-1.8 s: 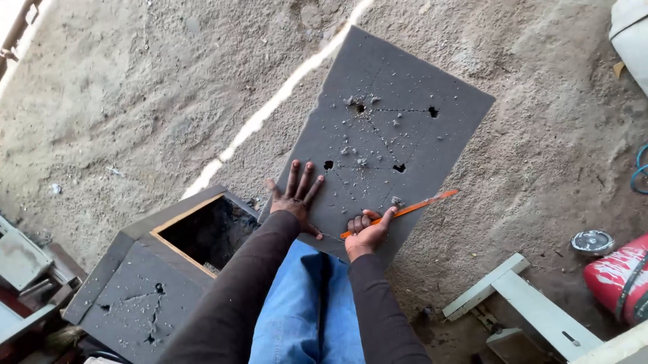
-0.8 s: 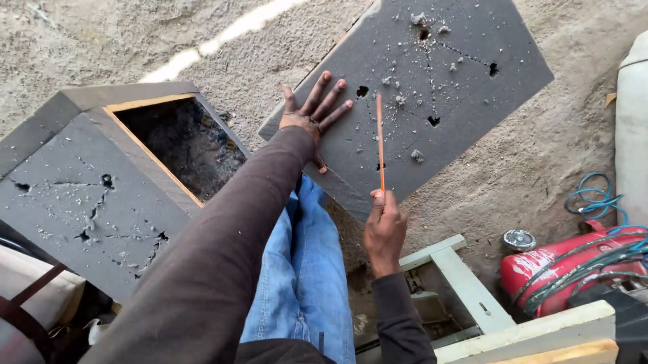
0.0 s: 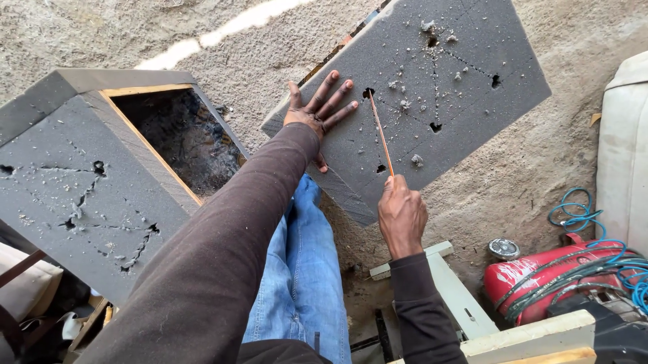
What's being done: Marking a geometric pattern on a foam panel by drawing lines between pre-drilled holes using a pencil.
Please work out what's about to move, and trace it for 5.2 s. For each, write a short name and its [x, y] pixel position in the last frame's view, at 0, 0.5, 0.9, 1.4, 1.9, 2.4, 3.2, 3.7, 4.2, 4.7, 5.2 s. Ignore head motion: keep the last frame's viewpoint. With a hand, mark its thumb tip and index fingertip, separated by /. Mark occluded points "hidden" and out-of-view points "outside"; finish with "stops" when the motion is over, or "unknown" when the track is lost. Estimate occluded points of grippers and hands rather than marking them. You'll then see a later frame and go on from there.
orange hacksaw blade: [391, 170] [396, 173] [395, 172] [401, 184] [405, 203] [404, 216] [405, 228] [407, 237] [402, 227] [427, 171] [427, 124]
left hand: [321, 174]/[356, 104] [323, 173]/[357, 103] [323, 173]/[357, 103] [322, 175]/[358, 102] [323, 177]/[358, 104] [325, 177]/[357, 104] [326, 177]/[358, 104] [325, 178]/[357, 104] [329, 175]/[360, 103] [332, 171]/[355, 106] [338, 165]/[355, 106]
right hand: [394, 180]/[388, 196] [399, 178]/[394, 194] [399, 172]/[394, 189] [401, 185]/[397, 210] [408, 209]/[402, 223] [406, 220]/[403, 226] [409, 231]/[401, 238] [411, 241]/[405, 245] [398, 232]/[394, 244] [427, 189]/[417, 201] [411, 127]/[395, 149]

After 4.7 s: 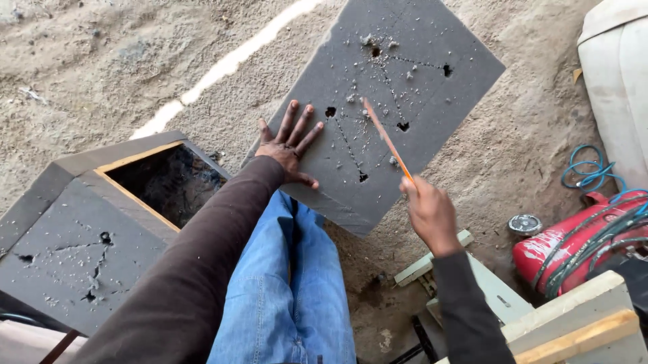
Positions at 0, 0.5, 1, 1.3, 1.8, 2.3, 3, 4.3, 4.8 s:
orange hacksaw blade: [404, 169] [395, 125] [390, 126] [389, 129] [389, 129] [389, 129] [395, 133] [403, 135] [427, 127]
left hand: [317, 190]/[323, 125] [321, 183]/[323, 125] [318, 185]/[318, 129] [305, 142]/[315, 121] [310, 144]/[317, 123] [316, 177]/[324, 119] [325, 183]/[320, 123] stops
right hand: [408, 186]/[404, 199] [380, 131]/[372, 155] [378, 129]/[369, 157] [375, 128]/[366, 155] unknown

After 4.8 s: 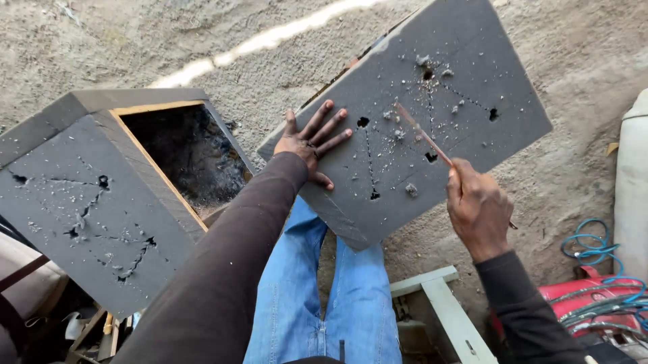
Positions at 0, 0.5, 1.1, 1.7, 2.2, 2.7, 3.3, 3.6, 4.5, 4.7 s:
orange hacksaw blade: [452, 165] [434, 164] [436, 162] [440, 156] [446, 165] [455, 170] [459, 168] [474, 182] [481, 187] [487, 190]
right hand: [455, 173]/[454, 168] [433, 166]/[441, 168] [432, 165]/[444, 176] [433, 160]/[443, 169] [438, 158]/[443, 174] [448, 161]/[450, 178] [449, 163]/[443, 172] [464, 181]/[463, 197] [469, 184]/[469, 195] [477, 188]/[474, 202]

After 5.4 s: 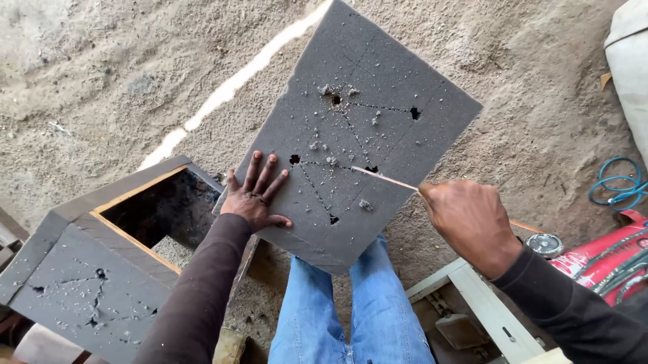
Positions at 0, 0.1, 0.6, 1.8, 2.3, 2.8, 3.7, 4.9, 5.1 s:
orange hacksaw blade: [437, 196] [426, 180] [374, 169] [377, 159] [375, 170] [388, 182] [398, 204] [433, 225] [434, 184]
left hand: [291, 226]/[287, 171] [291, 226]/[287, 171] [294, 226]/[289, 170] [291, 225]/[289, 169] [290, 225]/[289, 169] [291, 226]/[290, 170] [291, 226]/[289, 171] [299, 182]/[253, 145] [317, 143]/[241, 137]
right hand: [425, 191]/[434, 204] [415, 180]/[425, 192] [377, 170]/[379, 178] [374, 156]/[377, 169] [373, 169]/[379, 182] [385, 180]/[386, 194] [395, 203]/[395, 215] [431, 223]/[429, 234] [432, 185]/[435, 189]

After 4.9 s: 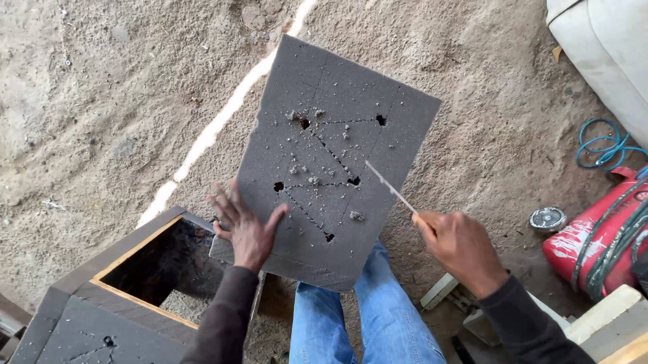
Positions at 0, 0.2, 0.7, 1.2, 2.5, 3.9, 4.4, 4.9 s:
orange hacksaw blade: [423, 219] [414, 180] [388, 129] [384, 117] [408, 124] [437, 121] [423, 128] [433, 132]
left hand: [286, 207]/[235, 182] [295, 166]/[223, 176] [299, 159]/[222, 171] stops
right hand: [420, 218]/[422, 230] [412, 182]/[417, 184] [387, 132]/[392, 130] [379, 121]/[386, 120] [399, 128]/[415, 130] [430, 128]/[426, 127] [420, 131]/[415, 128] [419, 136]/[431, 139]

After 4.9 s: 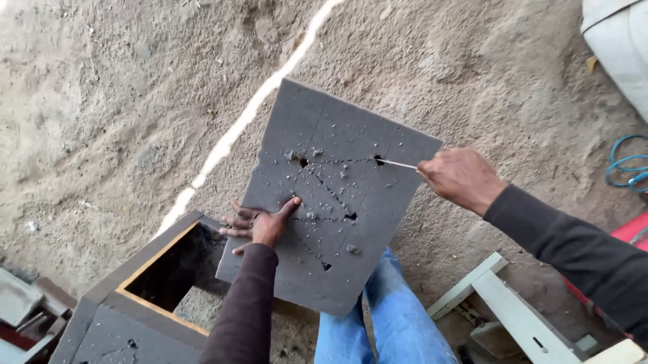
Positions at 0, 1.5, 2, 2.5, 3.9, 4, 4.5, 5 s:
grey foam-covered box with holes: [324, 195] [319, 205] [338, 191] [333, 190] [349, 236] [351, 229] [333, 170] [347, 178]
orange hacksaw blade: [435, 172] [480, 144] [361, 314] hidden hidden [439, 226] [448, 233] [456, 239]
left hand: [298, 198]/[228, 204] [293, 204]/[222, 208] [235, 227]/[244, 231] [227, 243]/[243, 251] [291, 185]/[306, 194] [305, 167]/[315, 165] [312, 219]/[293, 184] [309, 246]/[291, 210]
right hand: [420, 176]/[434, 178] [461, 162]/[457, 152] [370, 281]/[364, 276] [372, 273]/[365, 267] [441, 237]/[424, 230] [451, 228]/[427, 218] [440, 185]/[426, 183] [439, 243]/[437, 235]

